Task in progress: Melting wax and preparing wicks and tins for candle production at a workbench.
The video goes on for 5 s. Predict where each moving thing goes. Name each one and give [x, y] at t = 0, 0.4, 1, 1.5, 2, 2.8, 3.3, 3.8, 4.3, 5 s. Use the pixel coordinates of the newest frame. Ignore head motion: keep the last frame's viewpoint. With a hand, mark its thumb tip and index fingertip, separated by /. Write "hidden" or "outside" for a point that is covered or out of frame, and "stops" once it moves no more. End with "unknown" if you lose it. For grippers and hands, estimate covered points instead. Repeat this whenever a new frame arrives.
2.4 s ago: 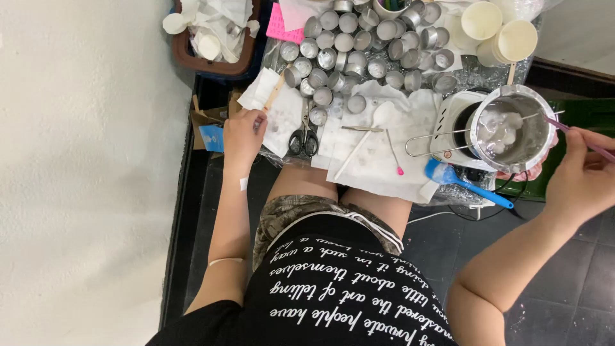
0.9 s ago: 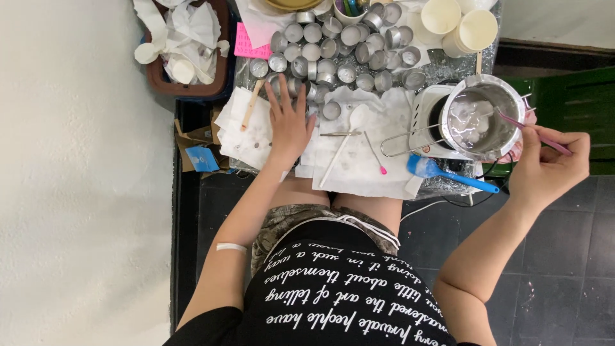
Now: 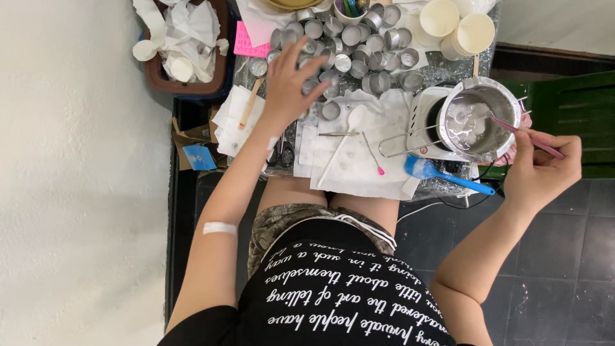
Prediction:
pink tweezers: [526, 136] [523, 136] [529, 130] [287, 114] [278, 110] [286, 107] [297, 108] [503, 146] [489, 126] [486, 132]
wooden craft stick: [249, 106] [249, 106] [256, 93] [243, 96] [229, 108] [247, 122] [239, 122] [244, 108] [286, 118] [310, 129]
candle wick with metal tab: hidden hidden [489, 103] [264, 113] [261, 113] [265, 110] [246, 102] stops
left hand: [329, 90]/[325, 63] [302, 113]/[305, 89] [264, 108]/[256, 96] [239, 111]/[233, 103] [224, 123]/[219, 117] [233, 131]/[234, 126] [226, 131]/[227, 126] [236, 126]/[241, 123] [279, 135]/[281, 131] [303, 146]/[304, 143]
right hand: [522, 142]/[535, 145] [517, 142]/[532, 144] [523, 134]/[533, 137] [283, 115]/[291, 114] [275, 113]/[284, 108] [283, 108]/[291, 105] [292, 109]/[301, 105] [486, 140]/[493, 145] [477, 124]/[491, 121] [477, 129]/[491, 130]

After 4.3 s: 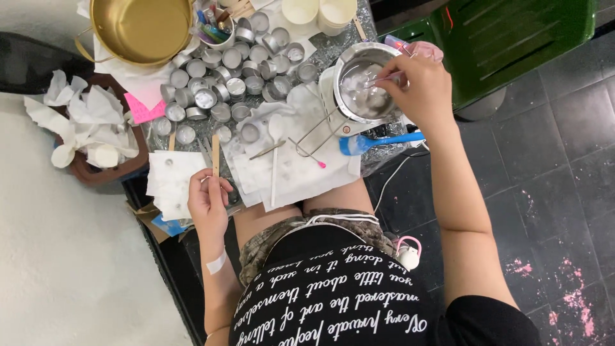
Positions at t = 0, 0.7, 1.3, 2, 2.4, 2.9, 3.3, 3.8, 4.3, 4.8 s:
pink tweezers: [386, 80] [387, 87] [375, 86] [376, 82] [382, 80] [395, 85] [400, 89] [391, 62] stops
wooden craft stick: [215, 159] [241, 157] [238, 160] [237, 161] [237, 161] [242, 159] stops
left hand: [214, 178]/[215, 173] [240, 177]/[242, 173] stops
right hand: [376, 83]/[386, 75] [378, 88]/[389, 83] [365, 88]/[376, 85] [362, 86]/[375, 82] [371, 82]/[385, 78] [386, 85]/[398, 83] [389, 92]/[403, 88] [381, 65]/[395, 60] stops

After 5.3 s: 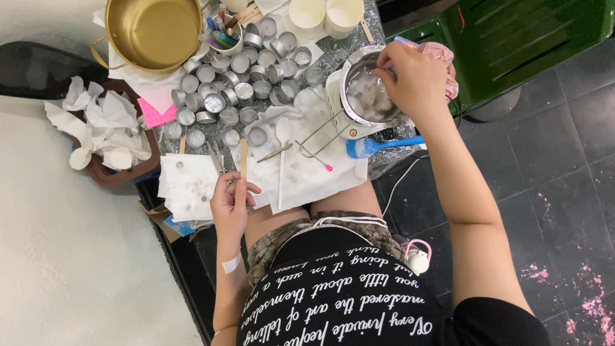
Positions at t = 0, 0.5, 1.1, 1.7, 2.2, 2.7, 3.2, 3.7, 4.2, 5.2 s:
pink tweezers: [385, 65] [391, 63] [399, 55] [395, 59] [403, 56] [408, 61] [409, 67] [290, 100] [187, 153] [196, 148]
wooden craft stick: [243, 162] [243, 163] [243, 163] [244, 163] [243, 163] [244, 163] [244, 164] [197, 167] [166, 204] [186, 188]
candle wick with metal tab: hidden hidden hidden hidden hidden hidden [373, 83] [242, 127] [173, 176] [180, 170]
left hand: [242, 181]/[243, 176] [243, 183]/[243, 177] [242, 182]/[243, 177] [242, 183]/[243, 178] [242, 183]/[243, 178] [243, 183]/[243, 178] [243, 181]/[244, 177] [202, 188]/[202, 183] [167, 220]/[167, 219] [187, 198]/[184, 200]
right hand: [375, 71]/[386, 63] [378, 67]/[390, 63] [390, 56]/[404, 50] [385, 61]/[400, 57] [393, 54]/[408, 52] [396, 62]/[412, 59] [399, 64]/[412, 62] [281, 101]/[295, 92] [180, 156]/[186, 149] [192, 149]/[199, 140]

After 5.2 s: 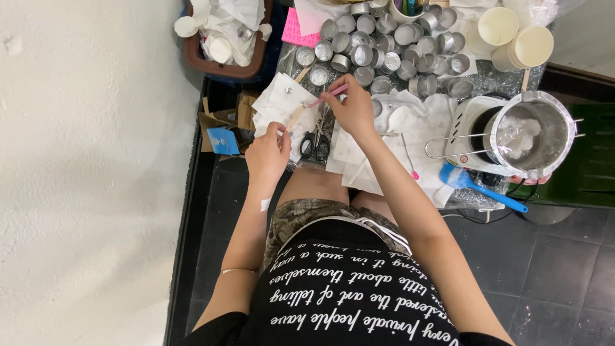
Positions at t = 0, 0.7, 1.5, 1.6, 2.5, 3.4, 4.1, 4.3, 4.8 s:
pink tweezers: [328, 95] [505, 176] [551, 170] [549, 167] [566, 186] [551, 177] [551, 174] [525, 178] [536, 168]
wooden craft stick: [292, 122] [327, 124] [387, 161] [383, 160] [439, 205] [450, 154] stops
candle wick with metal tab: [305, 105] [316, 112] [331, 123] stops
left hand: [287, 132]/[283, 132] [314, 139]/[312, 134] [369, 170]/[369, 165] [366, 169]/[367, 164] [424, 208]/[433, 211] [433, 149]/[431, 146] stops
right hand: [324, 94]/[335, 89] [503, 170]/[525, 179] [539, 170]/[550, 168] [536, 166]/[547, 165] [554, 187]/[571, 183] [541, 177]/[552, 175] [541, 174]/[553, 174] [514, 181]/[528, 178] [529, 167]/[544, 166]

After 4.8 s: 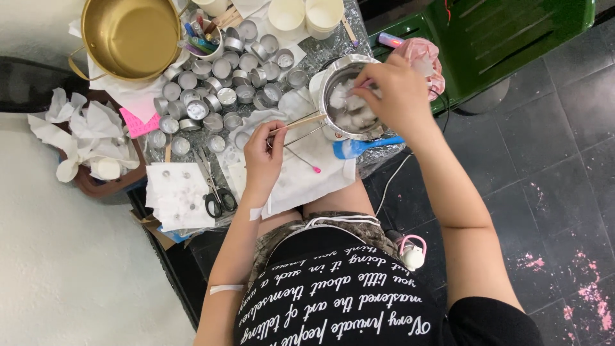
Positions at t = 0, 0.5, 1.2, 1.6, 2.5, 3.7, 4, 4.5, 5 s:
pink tweezers: [358, 89] [359, 104] [362, 91] [392, 88] [393, 80] [388, 87] [376, 79] [379, 74] [373, 75]
right hand: [354, 93]/[362, 84] [355, 114]/[358, 104] [355, 96]/[364, 91] [381, 97]/[387, 85] [384, 93]/[391, 82] [379, 96]/[385, 85] [368, 83]/[378, 76] [372, 76]/[382, 73] [366, 79]/[373, 74]

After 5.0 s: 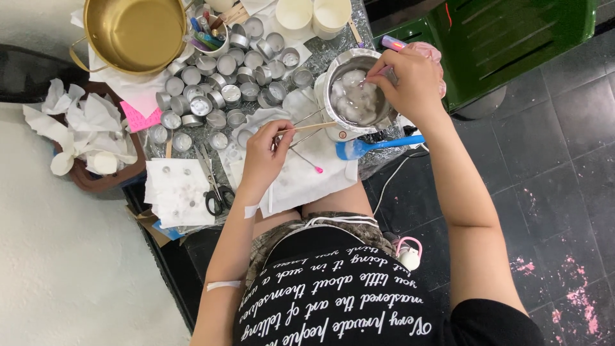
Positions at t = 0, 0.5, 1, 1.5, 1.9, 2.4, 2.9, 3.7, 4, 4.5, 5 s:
pink tweezers: [377, 75] [379, 77] [387, 77] [392, 76] [377, 73] [367, 72] [382, 67] [410, 57] [405, 66] [391, 63] [377, 75]
wooden craft stick: [309, 127] [306, 126] [384, 165] [389, 164] [387, 170] [371, 189] [350, 191] [318, 176] stops
left hand: [294, 132]/[291, 127] [293, 134]/[289, 131] [372, 164]/[371, 157] [379, 164]/[375, 157] [374, 171]/[372, 159] [354, 191]/[348, 184] [331, 194]/[326, 192] [301, 184]/[298, 184] stops
right hand: [370, 79]/[377, 74] [370, 81]/[380, 76] [380, 79]/[390, 75] [383, 78]/[393, 73] [369, 78]/[375, 73] [361, 78]/[368, 73] [373, 72]/[386, 67] [399, 56]/[409, 54] [398, 70]/[406, 65] [383, 65]/[393, 58] [368, 83]/[378, 74]

